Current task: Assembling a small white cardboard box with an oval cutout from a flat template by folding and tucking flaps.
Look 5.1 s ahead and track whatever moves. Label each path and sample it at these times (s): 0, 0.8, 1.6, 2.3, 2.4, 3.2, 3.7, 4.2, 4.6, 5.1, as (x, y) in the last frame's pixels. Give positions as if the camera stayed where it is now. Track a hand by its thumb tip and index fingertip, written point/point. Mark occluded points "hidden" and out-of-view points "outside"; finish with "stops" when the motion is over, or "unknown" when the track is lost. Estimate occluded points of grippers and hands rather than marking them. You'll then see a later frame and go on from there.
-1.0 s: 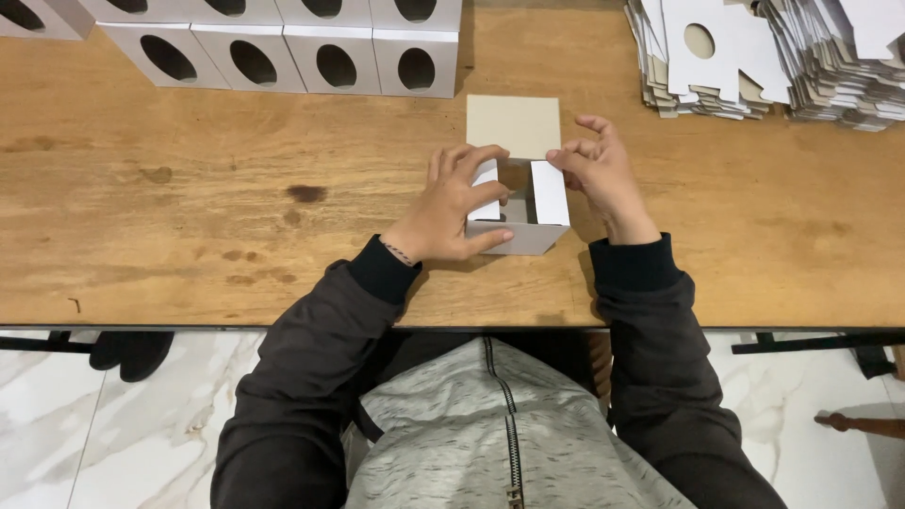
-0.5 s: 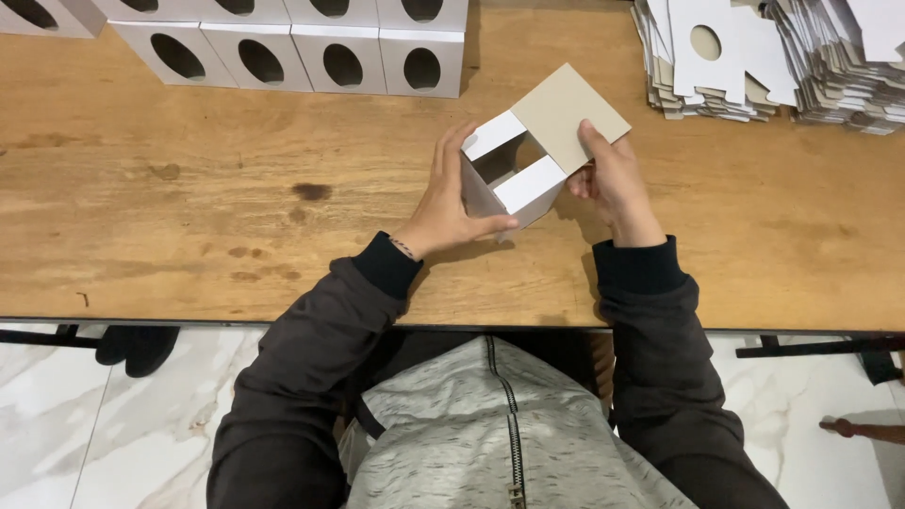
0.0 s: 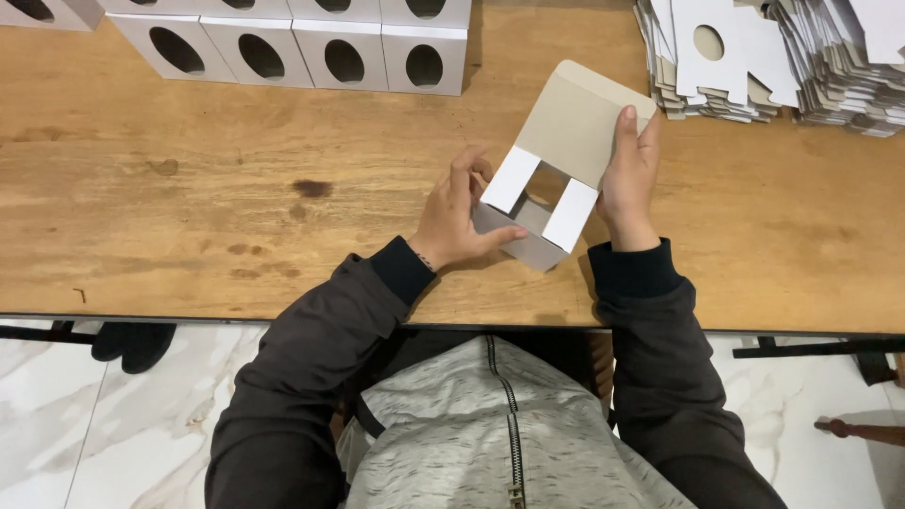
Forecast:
small white cardboard box with oval cutout: (544, 198) (520, 208) (517, 211) (513, 212) (514, 212) (514, 211) (500, 197) (508, 225) (510, 211) (510, 206)
left hand: (526, 235)/(481, 149) (484, 129)/(499, 117) (501, 224)/(499, 214) (495, 229)/(489, 218) (496, 235)/(490, 223) (495, 235)/(485, 215) (493, 188)/(484, 147) (501, 184)/(512, 176) (500, 248)/(503, 210) (483, 242)/(494, 193)
right hand: (634, 107)/(636, 85) (567, 138)/(574, 118) (535, 222)/(542, 203) (530, 230)/(541, 223) (530, 235)/(541, 228) (527, 208)/(526, 187) (556, 189)/(539, 173) (526, 262)/(508, 194) (511, 241)/(510, 194) (532, 242)/(532, 186)

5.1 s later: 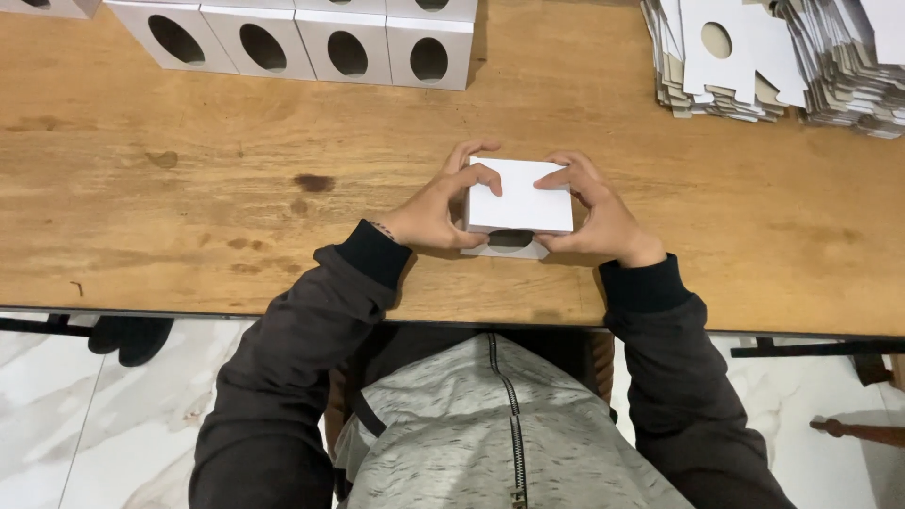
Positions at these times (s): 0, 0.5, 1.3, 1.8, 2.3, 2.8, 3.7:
small white cardboard box with oval cutout: (516, 206) (517, 207) (554, 78) outside outside stops
left hand: (487, 242)/(500, 193) (480, 256)/(493, 173) (505, 112)/(502, 93) (532, 35)/outside outside outside (601, 21)/outside
right hand: (537, 244)/(539, 186) (526, 260)/(552, 185) (572, 127)/(574, 123) (561, 25)/(563, 19) outside outside (642, 8)/outside

